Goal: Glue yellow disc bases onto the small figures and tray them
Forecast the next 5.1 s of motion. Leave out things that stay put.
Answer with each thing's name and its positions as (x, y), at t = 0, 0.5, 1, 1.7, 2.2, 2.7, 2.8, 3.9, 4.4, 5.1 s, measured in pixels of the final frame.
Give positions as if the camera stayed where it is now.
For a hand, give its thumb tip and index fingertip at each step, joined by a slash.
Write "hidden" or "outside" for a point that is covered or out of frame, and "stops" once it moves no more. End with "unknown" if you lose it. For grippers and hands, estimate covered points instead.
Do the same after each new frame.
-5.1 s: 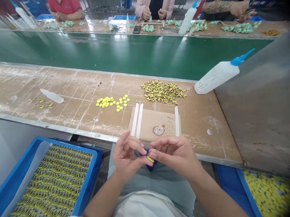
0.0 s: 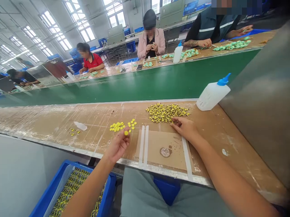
yellow disc base: (126, 133) (143, 156) (166, 190) outside outside outside (175, 210) hidden hidden outside
small yellow and black figure: hidden hidden hidden hidden hidden hidden (177, 122) (175, 137) (173, 139) (170, 146)
right hand: (172, 124)/(171, 120) (173, 124)/(174, 121) (176, 127)/(174, 125) (170, 129)/(173, 127) (175, 127)/(173, 123) (177, 121)/(177, 120) (176, 121)/(177, 121) (177, 138)/(175, 134) (175, 140)/(173, 137) (172, 146)/(173, 144)

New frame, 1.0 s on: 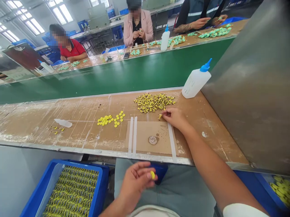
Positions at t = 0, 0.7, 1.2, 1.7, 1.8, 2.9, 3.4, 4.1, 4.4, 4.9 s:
yellow disc base: (153, 175) (163, 197) (167, 202) (172, 208) (160, 191) hidden hidden (159, 201) (134, 154) (130, 143)
small yellow and black figure: hidden hidden hidden hidden (164, 112) (162, 126) (160, 128) (157, 135) (155, 137) (154, 138)
left hand: (153, 176)/(150, 168) (163, 199)/(163, 188) unknown
right hand: (164, 116)/(162, 115) (158, 119)/(160, 117) (162, 117)/(160, 113) (164, 110)/(164, 110) (163, 110)/(165, 111) (164, 126)/(162, 123) (162, 128)/(160, 126) (159, 134)/(160, 132) (158, 138)/(157, 136) (157, 139)/(156, 137)

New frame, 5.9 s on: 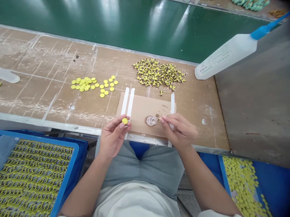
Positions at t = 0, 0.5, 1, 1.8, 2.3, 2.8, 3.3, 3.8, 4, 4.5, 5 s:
yellow disc base: (125, 121) (128, 124) (141, 136) (141, 137) (141, 137) (141, 137) (143, 142) (144, 168) (148, 177) (156, 199) (155, 194)
small yellow and black figure: (159, 119) (164, 120) (149, 134) (146, 137) (145, 137) (144, 137) (146, 142) (146, 162) (150, 170) (155, 186) (153, 182)
left hand: (125, 123)/(124, 117) (127, 126)/(127, 120) (139, 136)/(143, 130) (139, 135)/(143, 130) (140, 137)/(142, 130) (140, 137)/(142, 131) (144, 142)/(145, 137) (145, 177)/(139, 149) (152, 189)/(137, 145) (162, 207)/(140, 184) (160, 199)/(135, 179)
right hand: (163, 121)/(163, 119) (166, 119)/(170, 117) (156, 133)/(161, 131) (151, 138)/(154, 136) (150, 138)/(153, 138) (150, 139)/(151, 139) (150, 139)/(151, 138) (148, 158)/(151, 158) (152, 163)/(154, 162) (155, 182)/(157, 179) (151, 177)/(152, 177)

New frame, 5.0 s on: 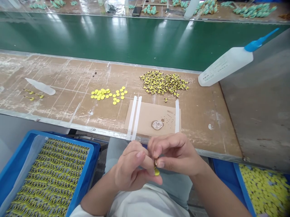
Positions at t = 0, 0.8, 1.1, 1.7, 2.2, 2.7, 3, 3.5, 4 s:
yellow disc base: (157, 172) (150, 160) (150, 166) (150, 162) (152, 162) (145, 161) (148, 168) (146, 150) (143, 149)
small yellow and black figure: (155, 165) (150, 152) (151, 157) (150, 153) (152, 154) (147, 152) (147, 160) (149, 149) (146, 149)
left hand: (162, 181)/(142, 152) (151, 172)/(128, 124) (151, 180)/(129, 126) (152, 172)/(125, 131) (154, 170)/(128, 127) (144, 169)/(126, 121) (148, 177)/(130, 124) (148, 163)/(121, 131) (144, 153)/(130, 136)
right hand: (155, 164)/(155, 163) (153, 165)/(155, 163) (155, 168)/(154, 168) (156, 161)/(155, 166) (160, 161)/(155, 167) (153, 161)/(158, 147) (147, 159)/(147, 154) (149, 148)/(153, 147) (146, 146)/(150, 148)

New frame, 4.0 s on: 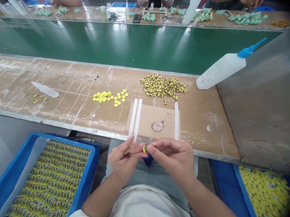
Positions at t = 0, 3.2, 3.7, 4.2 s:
left hand: (145, 153)/(132, 136) (10, 169)/outside unknown

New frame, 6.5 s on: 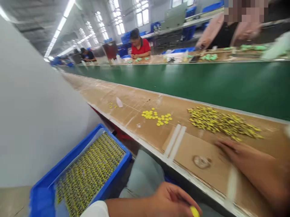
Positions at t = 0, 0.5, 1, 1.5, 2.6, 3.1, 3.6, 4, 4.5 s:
small yellow and black figure: hidden (222, 156) (211, 159) (215, 160) (218, 162) (201, 161) (200, 162) stops
yellow disc base: hidden (180, 149) (181, 143) (181, 143) (180, 146) (195, 162) stops

